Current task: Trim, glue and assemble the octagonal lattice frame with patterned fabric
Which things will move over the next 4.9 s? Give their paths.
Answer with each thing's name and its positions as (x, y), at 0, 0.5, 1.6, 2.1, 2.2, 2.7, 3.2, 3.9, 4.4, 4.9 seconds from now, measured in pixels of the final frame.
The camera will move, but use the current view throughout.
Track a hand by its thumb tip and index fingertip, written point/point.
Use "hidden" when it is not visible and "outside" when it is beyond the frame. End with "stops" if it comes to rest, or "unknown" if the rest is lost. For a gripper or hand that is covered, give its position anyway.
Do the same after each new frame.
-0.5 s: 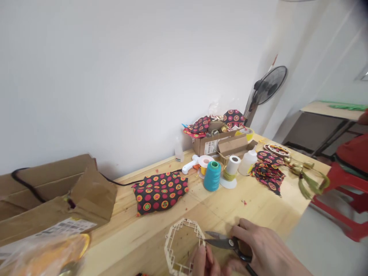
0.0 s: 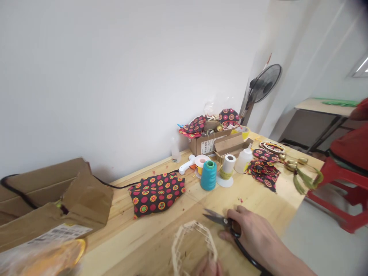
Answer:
octagonal wooden lattice frame: hidden (183, 225) hidden hidden hidden (187, 232) (184, 231) (177, 227) (173, 228) (172, 229)
black-handled scissors: (232, 225) (232, 232) (218, 222) (215, 229) (218, 225) (248, 199) (217, 211) (220, 224) (217, 222) (217, 222)
right hand: (228, 233)/(231, 231) (227, 252)/(228, 233) (215, 225)/(206, 202) (220, 234)/(203, 207) (226, 229)/(209, 203) (248, 203)/(236, 194) (203, 215)/(200, 203) (219, 238)/(217, 224) (212, 228)/(215, 221) (213, 231)/(215, 222)

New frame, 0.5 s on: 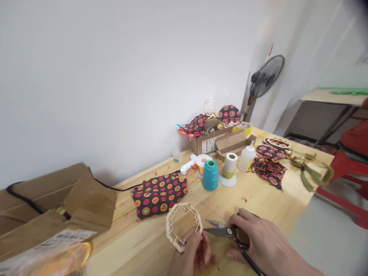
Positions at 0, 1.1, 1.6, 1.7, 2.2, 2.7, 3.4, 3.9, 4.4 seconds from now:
octagonal wooden lattice frame: (184, 227) hidden hidden hidden (188, 235) (185, 233) (177, 229) (174, 230) (173, 231)
black-handled scissors: (235, 233) (220, 224) (217, 231) (220, 226) (251, 199) (218, 212) (223, 225) (220, 223) (220, 223)
right hand: (231, 254)/(231, 234) (217, 227)/(207, 203) (222, 236)/(204, 208) (229, 231)/(210, 204) (251, 202)/(239, 194) (205, 217)/(201, 204) (221, 239)/(219, 225) (215, 229)/(217, 221) (216, 232)/(217, 222)

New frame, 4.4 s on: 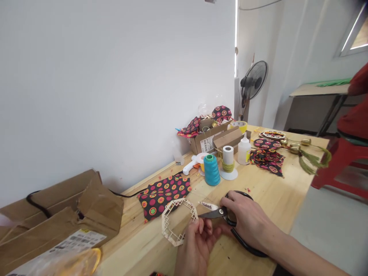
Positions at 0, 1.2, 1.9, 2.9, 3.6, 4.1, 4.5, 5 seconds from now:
octagonal wooden lattice frame: (179, 222) (182, 223) (186, 229) (192, 229) (196, 224) (183, 223) (183, 224) (188, 230)
black-handled scissors: (226, 214) (225, 211) (221, 205) (226, 204) (226, 204) (231, 220) (229, 218) (227, 210)
left hand: (199, 216)/(201, 232) (203, 218)/(210, 229) (215, 226)/(221, 240) (213, 228)/(214, 249) (212, 232)/(220, 257) (197, 219)/(207, 238) (198, 220)/(207, 238) (208, 225)/(219, 249)
right hand: (223, 223)/(224, 213) (221, 215)/(223, 212) (221, 208)/(221, 204) (223, 210)/(220, 203) (211, 214)/(205, 199) (236, 234)/(226, 220) (232, 223)/(225, 218) (228, 216)/(224, 211)

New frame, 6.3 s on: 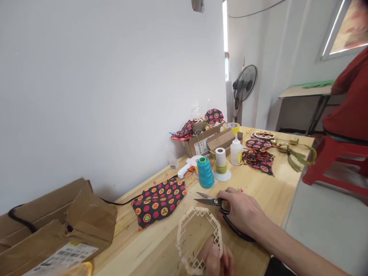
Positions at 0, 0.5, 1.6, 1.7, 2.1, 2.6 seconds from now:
octagonal wooden lattice frame: (199, 241) (189, 222) (180, 227) stops
black-handled scissors: (221, 204) (216, 203) (227, 218) (227, 219) (224, 214) (224, 213)
right hand: (223, 211)/(218, 205) (202, 216)/(196, 200) (225, 239)/(222, 217) (225, 232)/(222, 217) (224, 227)/(223, 216) (223, 221)/(221, 214)

